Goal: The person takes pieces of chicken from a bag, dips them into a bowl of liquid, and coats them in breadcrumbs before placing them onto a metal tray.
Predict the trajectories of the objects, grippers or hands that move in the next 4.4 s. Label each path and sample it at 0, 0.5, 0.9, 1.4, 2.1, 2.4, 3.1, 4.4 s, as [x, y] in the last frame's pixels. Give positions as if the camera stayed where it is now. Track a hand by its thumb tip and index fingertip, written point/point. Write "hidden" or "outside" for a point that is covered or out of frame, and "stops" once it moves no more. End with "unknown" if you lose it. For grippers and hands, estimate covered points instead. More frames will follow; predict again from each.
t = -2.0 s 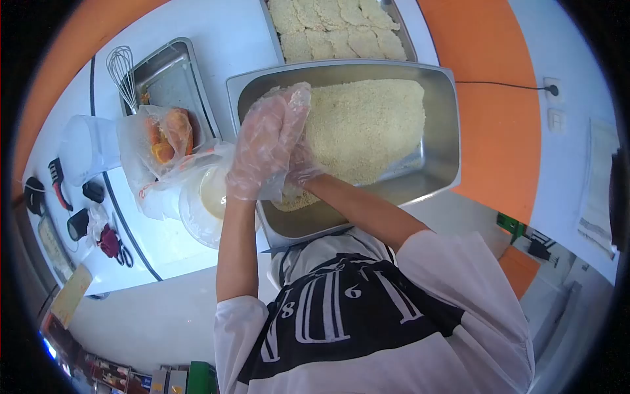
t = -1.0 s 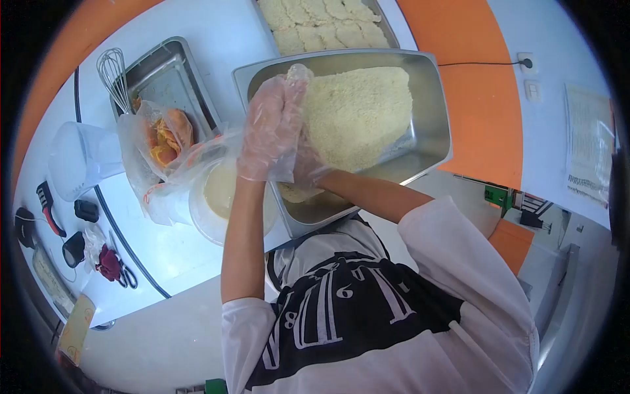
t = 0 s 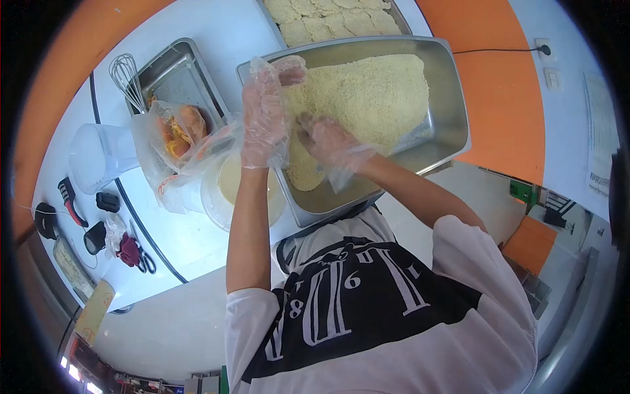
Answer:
breaded chicken piece: hidden hidden hidden [298, 118] [304, 104] [304, 104] [304, 104] hidden
left hand: [272, 67]/[297, 64] [266, 65]/[293, 62] [271, 67]/[292, 70] [276, 64]/[296, 67] [215, 178]/[241, 99] [320, 168]/[312, 147] [284, 99]/[291, 80] [292, 44]/[295, 56]
right hand: [301, 132]/[303, 124] [272, 125]/[273, 93] [283, 130]/[281, 103] [302, 148]/[300, 130] [317, 144]/[303, 125] [309, 184]/[291, 166] [297, 129]/[297, 126] [308, 116]/[299, 99]

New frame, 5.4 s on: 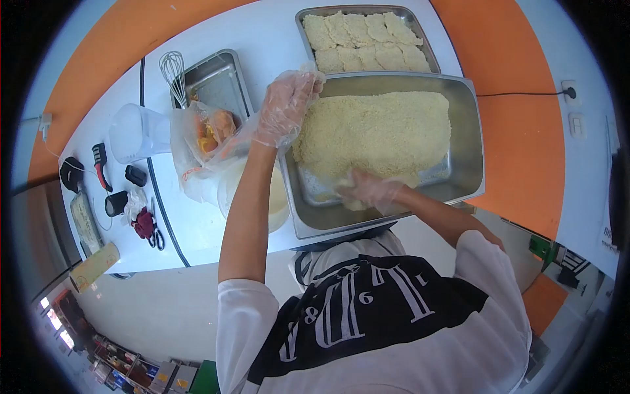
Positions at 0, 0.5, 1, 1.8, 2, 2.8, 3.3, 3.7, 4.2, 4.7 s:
breaded chicken piece: hidden hidden hidden hidden hidden [319, 166] [330, 173] [367, 141] [352, 28] [335, 63]
left hand: [311, 73]/[315, 83] [310, 73]/[314, 84] [309, 82]/[314, 87] [310, 97]/[318, 81] [319, 95]/[308, 97] [331, 90]/[310, 99] [332, 88]/[315, 90] [322, 86]/[317, 86] [357, 194]/[340, 175] [354, 199]/[334, 174]
right hand: [336, 195]/[349, 185] [321, 157]/[324, 146] [302, 163]/[302, 135] [297, 165]/[300, 133] [302, 170]/[304, 140] [329, 172]/[319, 152] [341, 169]/[331, 161] [379, 132]/[358, 119] [366, 28]/[349, 14] [333, 52]/[322, 42]

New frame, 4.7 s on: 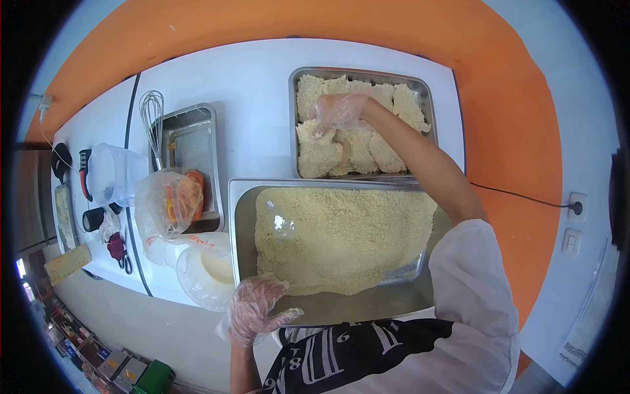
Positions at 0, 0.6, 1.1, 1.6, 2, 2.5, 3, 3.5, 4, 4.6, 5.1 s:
left hand: [297, 311]/[282, 285] [297, 310]/[281, 285] [296, 308]/[282, 284] [294, 297]/[282, 280] [271, 292]/[271, 276] [263, 291]/[268, 281] [264, 289]/[270, 280] [274, 294]/[275, 278] [277, 297]/[273, 280] [281, 297]/[277, 283] [283, 300]/[280, 287]
right hand: [319, 135]/[314, 114] [334, 114]/[341, 108] [333, 157]/[333, 150] [331, 130]/[329, 123] [273, 292]/[262, 269] [299, 284]/[302, 268] [289, 253]/[298, 221] [278, 228]/[293, 200] [285, 259]/[290, 224] [277, 252]/[280, 219] [280, 258]/[284, 222]

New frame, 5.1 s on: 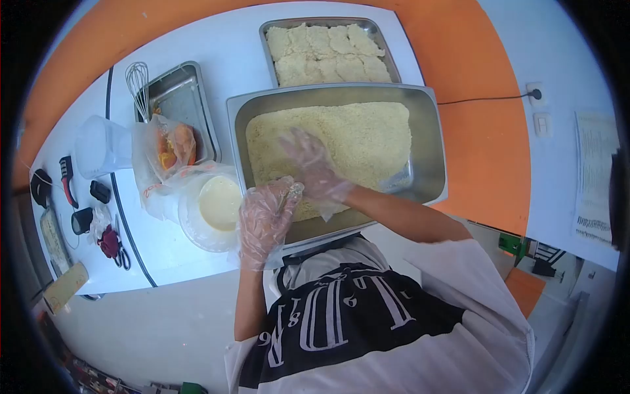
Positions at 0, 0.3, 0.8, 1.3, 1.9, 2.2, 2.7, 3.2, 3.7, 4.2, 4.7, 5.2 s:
left hand: [297, 194]/[290, 182] [289, 201]/[280, 196] [299, 177]/[295, 169] [279, 144]/[278, 124] [284, 188]/[287, 167] [301, 208]/[300, 191] [301, 208]/[297, 196] [301, 207]/[297, 195] [302, 208]/[299, 190] [299, 212]/[298, 196] [296, 206]/[296, 195] [294, 204]/[294, 191]
right hand: [281, 178]/[278, 138] [326, 217]/[337, 196] [303, 188]/[302, 180] [277, 138]/[275, 129] [257, 151]/[256, 130] [254, 143]/[259, 125] [265, 168]/[264, 136] [273, 186]/[274, 151] [263, 152]/[276, 123] [277, 185]/[270, 149] [294, 172]/[282, 153] [308, 168]/[302, 161]

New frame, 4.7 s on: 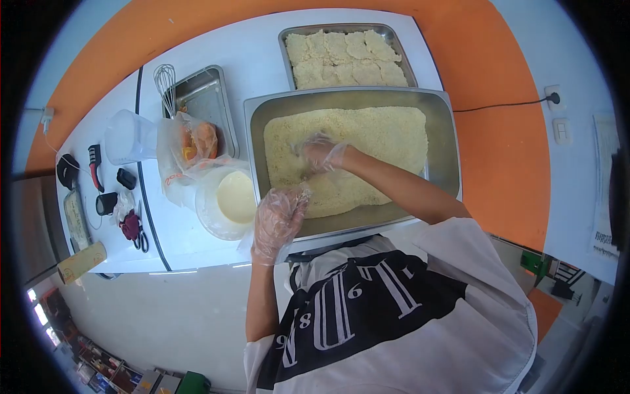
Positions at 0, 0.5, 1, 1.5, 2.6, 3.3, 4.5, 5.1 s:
left hand: [303, 201]/[302, 191] [301, 199]/[301, 187] [290, 164]/[285, 159] [309, 211]/[307, 206] [316, 200]/[312, 197] [315, 168]/[309, 158] [320, 224]/[315, 210] [318, 225]/[315, 210]
right hand: [308, 172]/[299, 153] [319, 167]/[313, 161] [328, 192]/[327, 181] [309, 217]/[311, 197] [329, 197]/[342, 191] [329, 170]/[331, 157] [295, 186]/[307, 145] [278, 167]/[291, 126]

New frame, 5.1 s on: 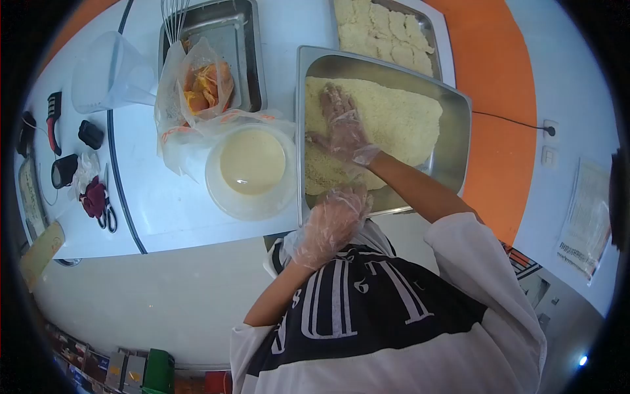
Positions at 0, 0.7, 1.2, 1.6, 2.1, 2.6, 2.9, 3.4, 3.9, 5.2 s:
breaded chicken piece: [363, 127] [363, 127] [353, 149] [352, 150] [386, 141] [450, 79] [445, 21] [385, 46] stops
left hand: [359, 206]/[356, 189] [371, 193]/[361, 175] [352, 182]/[351, 171] [348, 181]/[346, 172] [349, 184]/[347, 176] [350, 181]/[348, 172] [351, 180]/[349, 173] [344, 181]/[339, 175] [374, 161]/[355, 142] [353, 161]/[332, 124]
right hand: [306, 132]/[327, 88] [350, 89]/[345, 82] [345, 135]/[336, 117] [345, 134]/[339, 121] [388, 129]/[375, 115] [450, 63]/[431, 55] [442, 22]/[427, 15] [382, 32]/[384, 31] [424, 27]/[415, 25] [348, 127]/[353, 96]

